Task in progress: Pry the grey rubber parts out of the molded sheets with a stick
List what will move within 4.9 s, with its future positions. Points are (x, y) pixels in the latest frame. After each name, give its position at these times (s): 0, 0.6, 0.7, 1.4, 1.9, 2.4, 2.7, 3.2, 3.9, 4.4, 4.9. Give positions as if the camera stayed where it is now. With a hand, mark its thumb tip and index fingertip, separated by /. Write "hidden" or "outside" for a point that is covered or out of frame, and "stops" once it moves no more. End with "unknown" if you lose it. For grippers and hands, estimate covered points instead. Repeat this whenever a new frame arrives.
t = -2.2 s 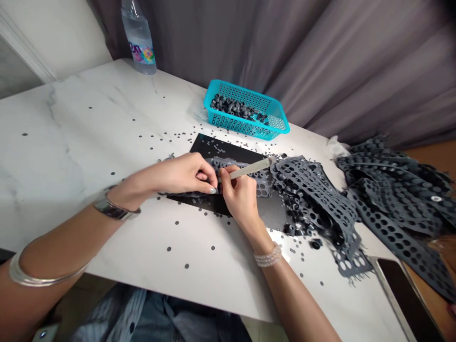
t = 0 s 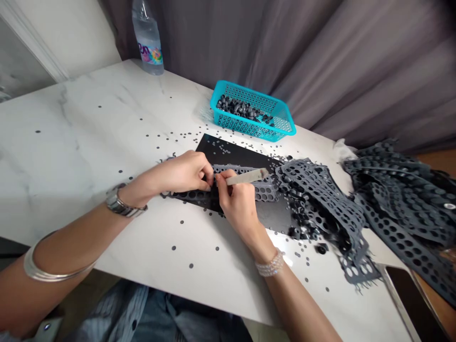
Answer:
flat pale stick: (244, 178) (259, 172) (261, 172) (272, 172) (247, 178) (241, 179) (246, 174) (276, 175) (271, 173) (250, 177) (247, 180)
grey molded rubber sheet with ring parts: (218, 184) (220, 183) (220, 183) (220, 183) (221, 181) (221, 181) (220, 183) (222, 184) (228, 184) (225, 181) (224, 179)
small grey rubber part: hidden hidden hidden hidden hidden hidden hidden (208, 167) (198, 153) hidden hidden
left hand: (209, 188)/(209, 192) (206, 139)/(203, 135) (204, 140)/(201, 135) (255, 108)/(254, 102) (201, 185)/(205, 187) (204, 186)/(203, 194) (200, 177)/(201, 179) (208, 166)/(211, 166) (197, 154)/(202, 144) (205, 188)/(208, 182) (204, 186)/(204, 188)
right hand: (220, 176)/(216, 185) (234, 169)/(231, 182) (236, 169)/(233, 182) (245, 166)/(240, 179) (219, 175)/(216, 187) (216, 177)/(212, 187) (217, 174)/(214, 186) (249, 164)/(243, 171) (242, 165)/(236, 175) (220, 176)/(217, 187) (218, 179)/(215, 189)

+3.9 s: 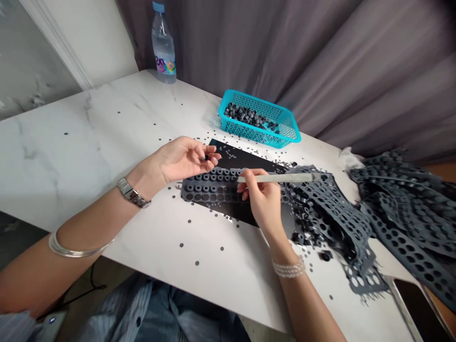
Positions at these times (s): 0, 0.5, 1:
flat pale stick: (276, 178) (255, 182) (253, 184)
left hand: (206, 158)/(211, 149) (211, 190)/(214, 185) (211, 188)/(211, 190)
right hand: (248, 170)/(242, 179) (227, 179)/(223, 190) (224, 182)/(221, 191)

